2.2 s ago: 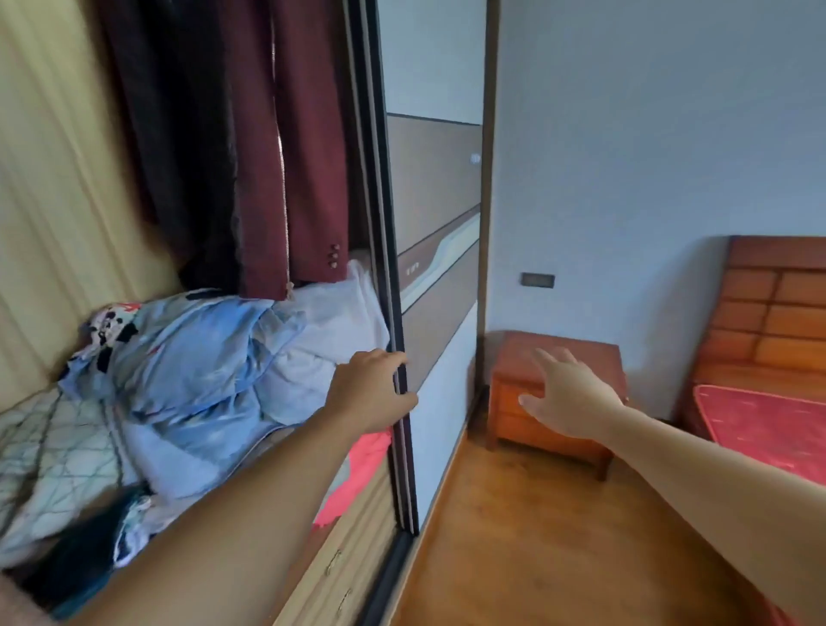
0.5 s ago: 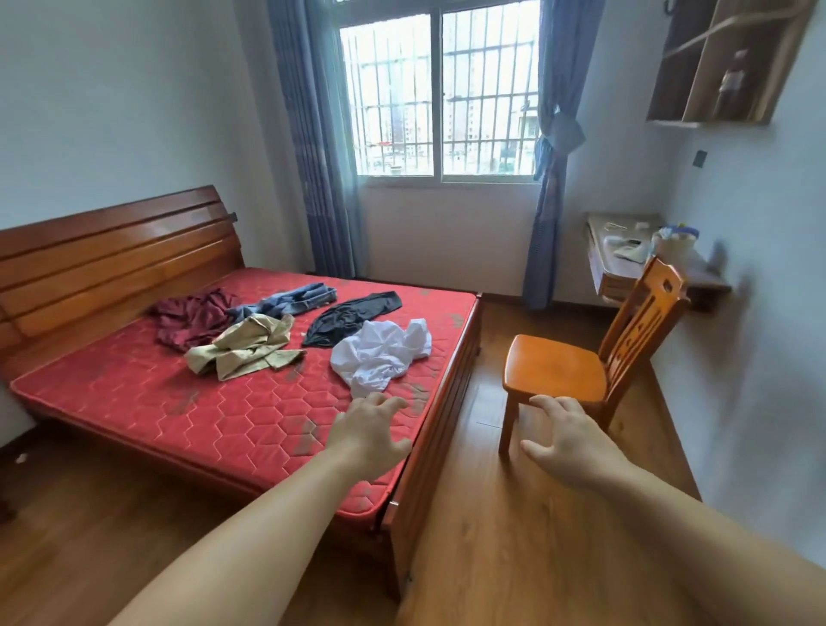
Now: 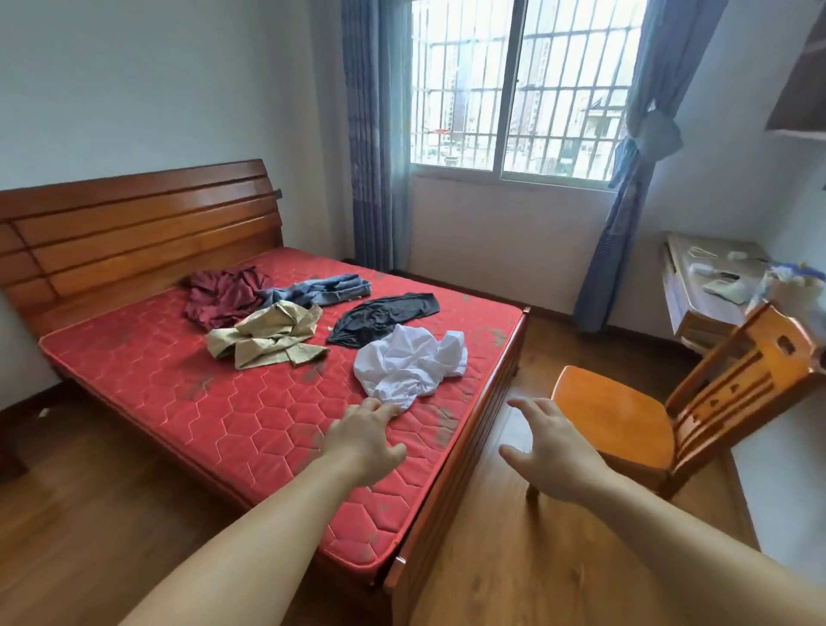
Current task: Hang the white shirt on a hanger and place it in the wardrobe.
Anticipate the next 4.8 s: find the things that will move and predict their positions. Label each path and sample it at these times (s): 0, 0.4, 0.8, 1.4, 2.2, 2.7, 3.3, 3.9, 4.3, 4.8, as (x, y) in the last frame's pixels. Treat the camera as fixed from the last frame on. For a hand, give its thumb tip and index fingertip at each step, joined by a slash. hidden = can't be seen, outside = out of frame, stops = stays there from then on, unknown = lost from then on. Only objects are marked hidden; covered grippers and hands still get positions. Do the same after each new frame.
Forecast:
white shirt: (408, 364) (408, 364) (408, 364) (408, 364) (408, 364) (410, 357) (428, 320) (449, 224) (452, 215) (455, 237)
left hand: (407, 441)/(401, 401) (430, 361)/(423, 340) (448, 320)/(439, 307) (433, 295)/(423, 288) (414, 361)/(401, 359) (404, 390)/(391, 390) (391, 325)/(391, 326) (402, 175)/(405, 178) (417, 179)/(410, 178) (433, 197)/(430, 195)
right hand: (494, 440)/(506, 390) (498, 354)/(501, 321) (510, 301)/(509, 280) (477, 280)/(473, 267) (439, 345)/(431, 345) (419, 379)/(417, 380) (445, 292)/(447, 290) (465, 166)/(474, 169) (480, 167)/(482, 166) (490, 148)/(480, 155)

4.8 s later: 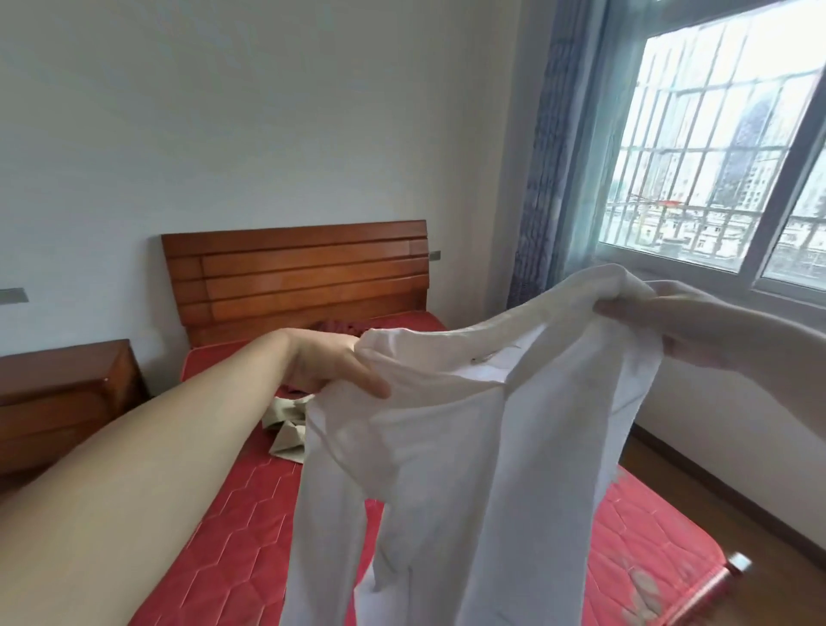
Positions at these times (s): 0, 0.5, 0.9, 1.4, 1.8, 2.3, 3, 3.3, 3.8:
white shirt: (484, 465) (587, 609) outside outside outside outside hidden hidden hidden
left hand: (389, 402)/(410, 382) (448, 419)/(451, 416) (686, 529)/(633, 508) (532, 538)/(553, 451) (249, 421)/(307, 415) outside unknown
right hand: (593, 309)/(583, 309) (793, 481)/(765, 455) outside (564, 536)/outside outside (16, 363)/(8, 381) unknown

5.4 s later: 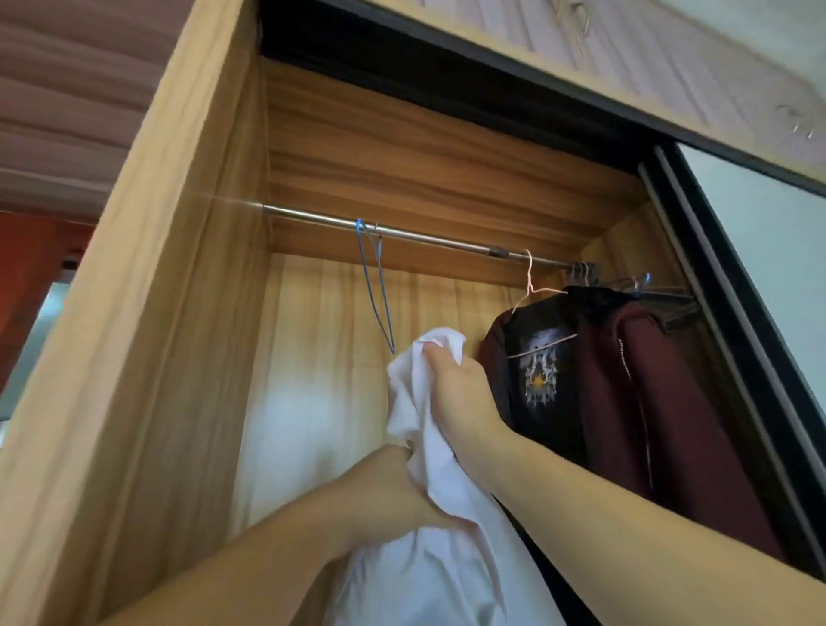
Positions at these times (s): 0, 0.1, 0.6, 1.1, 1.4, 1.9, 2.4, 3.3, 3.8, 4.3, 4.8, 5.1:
white shirt: (439, 516) (423, 488) (333, 407) (307, 388) (309, 398) (303, 396) (294, 405) hidden hidden (546, 582) hidden hidden
blue wire hanger: (378, 284) (378, 284) (378, 284) (373, 286) (416, 282) (429, 274) (377, 269) (376, 431) (481, 439) (700, 457) hidden hidden
left hand: (480, 535)/(455, 502) (435, 460)/(414, 452) (350, 349)/(315, 349) (330, 312)/(308, 304) (334, 323)/(312, 308) (327, 326)/(308, 320) (317, 335)/(300, 333) unknown
right hand: (428, 344)/(407, 359) (427, 320)/(409, 330) (379, 350)/(379, 359) (342, 205)/(346, 241) (425, 240)/(412, 255) (454, 252)/(448, 263) (433, 302)/(428, 298) (385, 469)/(398, 476) unknown

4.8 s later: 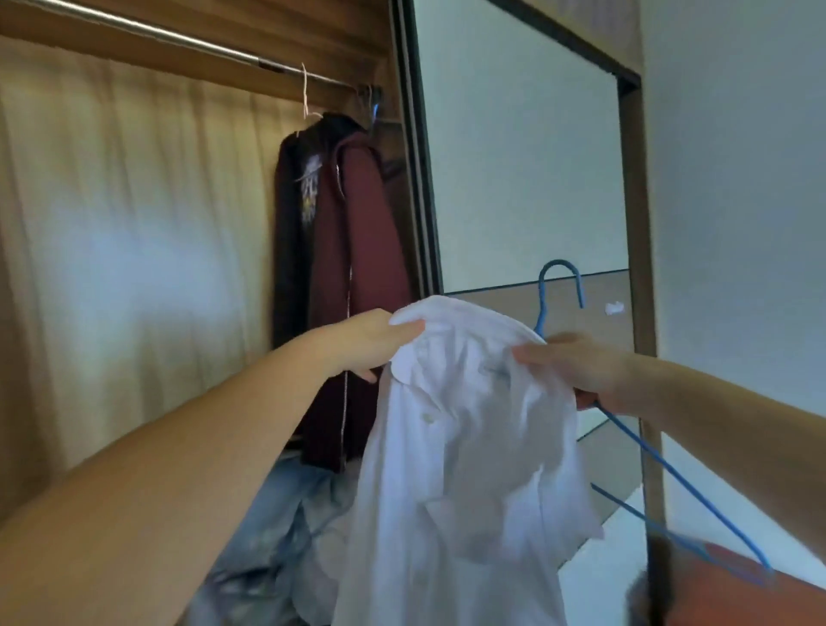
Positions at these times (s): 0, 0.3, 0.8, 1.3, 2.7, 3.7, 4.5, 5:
white shirt: (465, 478) (594, 583) outside outside outside outside outside outside
blue wire hanger: (568, 407) (680, 448) (720, 355) (708, 365) (709, 534) (688, 557) (610, 509) (560, 475)
left hand: (422, 321)/(424, 350) (514, 376)/(514, 392) (585, 443)/(584, 456) (567, 464)/(576, 477) (430, 465)/(407, 471) (531, 507)/(515, 491) (567, 466)/(563, 483) (511, 436)/(507, 449)
right hand: (509, 356)/(524, 379) (624, 353)/(639, 406) (775, 318)/(802, 362) (772, 346)/(808, 373) (688, 491)/(751, 530) (634, 476)/(656, 518) (643, 506)/(685, 499) (715, 514)/(774, 545)

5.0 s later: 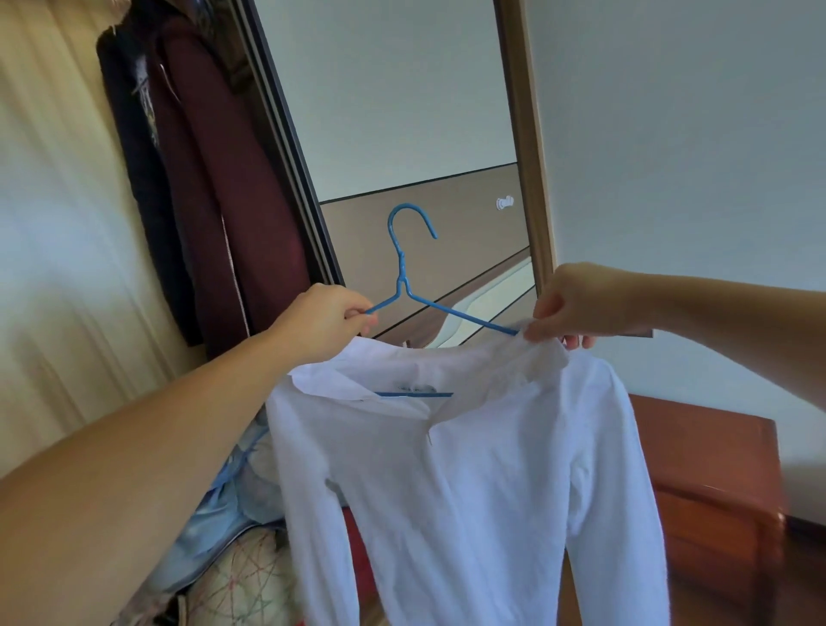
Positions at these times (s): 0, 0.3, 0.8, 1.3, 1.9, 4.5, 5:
white shirt: (471, 484) (447, 473) (403, 397) (64, 214) outside outside outside
blue wire hanger: (410, 336) (370, 325) (296, 237) outside outside outside outside
left hand: (374, 315)/(374, 327) (341, 308)/(348, 316) (298, 222)/(295, 200) (273, 193)/(117, 62) (14, 248)/(27, 247) outside outside
right hand: (520, 335)/(554, 346) (501, 332)/(544, 332) (379, 225)/(385, 254) (117, 22)/(110, 30) outside outside outside

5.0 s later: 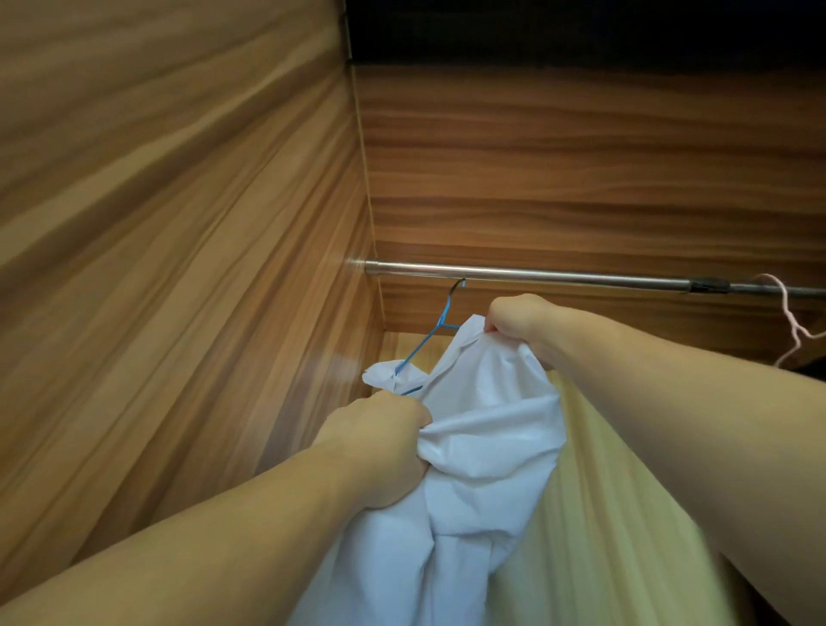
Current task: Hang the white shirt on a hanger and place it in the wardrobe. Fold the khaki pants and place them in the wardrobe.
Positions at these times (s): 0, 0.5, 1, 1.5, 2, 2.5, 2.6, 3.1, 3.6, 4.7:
white shirt: (452, 484) (451, 458) (450, 483) (458, 497) outside outside outside outside outside hidden
blue wire hanger: (439, 342) (442, 315) (431, 329) (435, 346) (435, 346) (435, 346) (435, 346) (435, 346) hidden hidden
left hand: (416, 437)/(412, 443) (422, 427)/(418, 433) (434, 429)/(430, 438) (461, 465)/(453, 472) outside outside unknown
right hand: (498, 328)/(491, 334) (499, 298)/(506, 299) (495, 319)/(496, 325) (506, 372)/(492, 365) outside unknown

